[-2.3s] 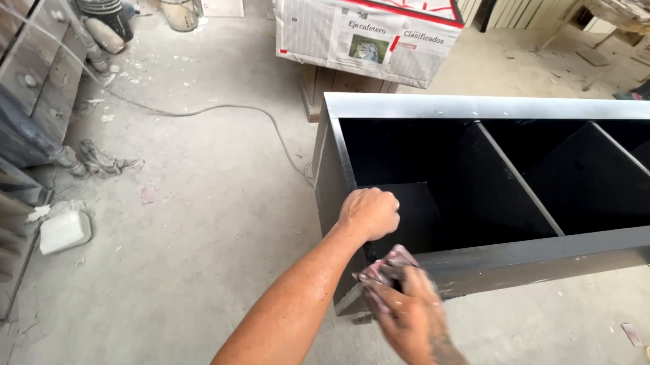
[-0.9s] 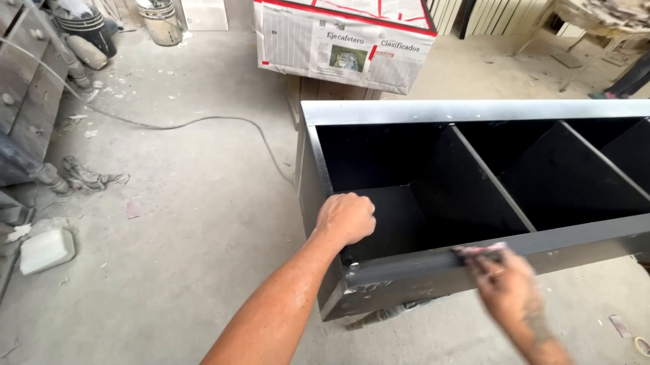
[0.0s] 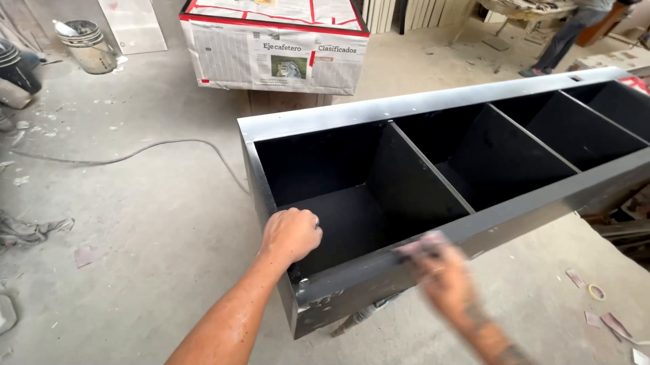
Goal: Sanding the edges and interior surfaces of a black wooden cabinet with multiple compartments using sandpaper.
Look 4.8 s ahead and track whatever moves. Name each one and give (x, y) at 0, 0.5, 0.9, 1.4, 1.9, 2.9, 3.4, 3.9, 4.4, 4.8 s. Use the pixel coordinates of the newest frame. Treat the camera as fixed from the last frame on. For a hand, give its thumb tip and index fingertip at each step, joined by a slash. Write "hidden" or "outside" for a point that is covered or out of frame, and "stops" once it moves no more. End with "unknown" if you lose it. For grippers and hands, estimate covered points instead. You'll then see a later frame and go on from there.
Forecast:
worn pink sandpaper: (422, 246) (419, 250) (347, 274) (362, 268) (374, 265) (367, 268) (376, 264) (371, 254) (368, 262) (336, 271)
right hand: (410, 254)/(399, 253) (412, 255)/(408, 250) (349, 287)/(340, 277) (364, 287)/(349, 276) (366, 275)/(367, 269) (364, 284)/(348, 278) (385, 292)/(353, 274) (373, 253)/(351, 265) (367, 250)/(359, 257) (338, 276)/(339, 268)

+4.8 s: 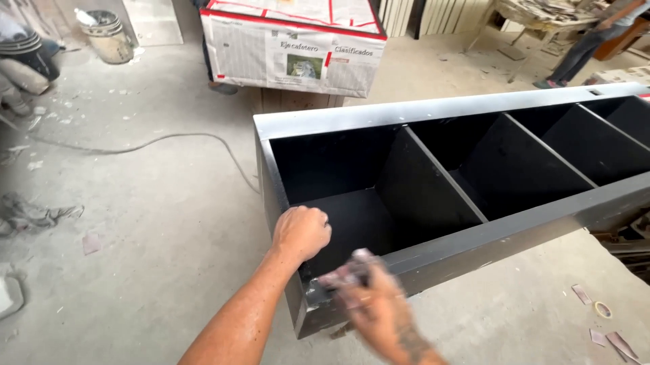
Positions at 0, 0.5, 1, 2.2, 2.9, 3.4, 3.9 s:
worn pink sandpaper: (347, 272) (356, 268) (377, 261) (494, 231) (408, 237) (377, 257) (589, 218)
right hand: (349, 277)/(350, 268) (361, 272)/(362, 269) (379, 267)/(368, 265) (486, 238)/(476, 224) (438, 235)/(430, 224) (357, 280)/(362, 292) (583, 223)/(571, 225)

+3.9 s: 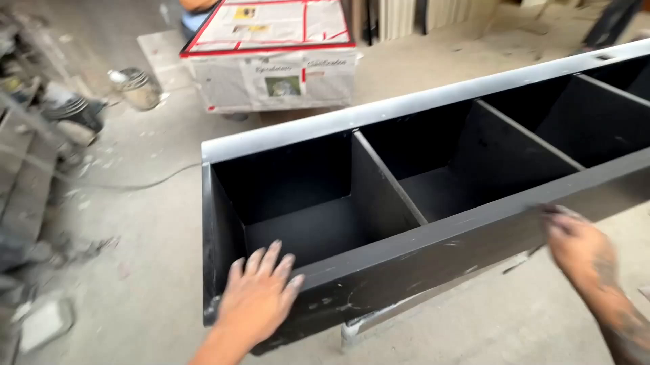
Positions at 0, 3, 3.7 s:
worn pink sandpaper: (560, 214) (361, 263) (209, 324)
left hand: (300, 279)/(290, 255) (360, 287)/(364, 261) (249, 313)/(256, 289)

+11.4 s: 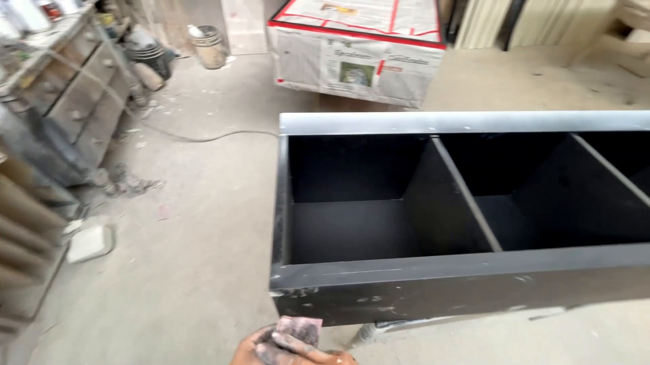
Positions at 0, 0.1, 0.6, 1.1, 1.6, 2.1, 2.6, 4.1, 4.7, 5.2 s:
worn pink sandpaper: (298, 334) (326, 333) (593, 317) (519, 280) (392, 307) (452, 274) (315, 279) (337, 272) (312, 281) (345, 282)
left hand: (270, 310)/(272, 302) (288, 326)/(287, 309) (512, 318)/(513, 298) (351, 302)/(346, 285) (308, 311)/(306, 305) (286, 320)/(290, 307) (328, 227)/(313, 233) (314, 225)/(302, 236) stops
right hand: (314, 350)/(317, 345) (316, 341)/(316, 338) (580, 311)/(586, 305) (500, 276)/(500, 279) (402, 301)/(396, 302) (410, 282)/(408, 266) (287, 297)/(285, 280) (305, 293)/(305, 273) (290, 300)/(294, 280) (315, 297)/(320, 282)

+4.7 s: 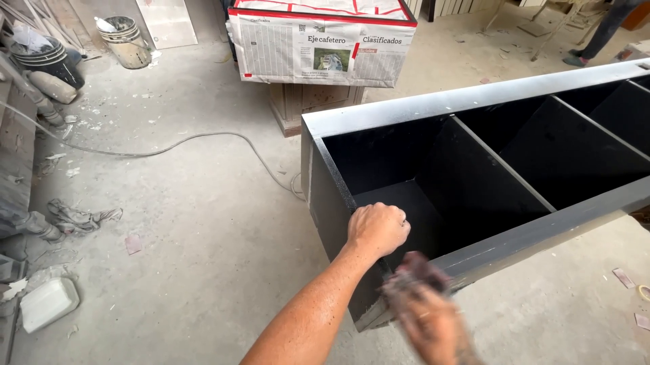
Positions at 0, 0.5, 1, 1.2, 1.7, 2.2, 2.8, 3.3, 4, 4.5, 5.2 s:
worn pink sandpaper: (415, 280) (449, 273) (416, 285) (424, 270) (426, 275) (423, 277) (420, 277) (414, 264) (445, 275) (419, 288) (420, 294)
right hand: (398, 304)/(394, 283) (422, 295)/(420, 279) (400, 311)/(397, 291) (398, 296)/(398, 277) (392, 302)/(392, 289) (390, 304)/(387, 288) (388, 304)/(385, 288) (384, 291)/(381, 277) (422, 292)/(412, 281) (406, 316)/(399, 294) (404, 319)/(397, 298)

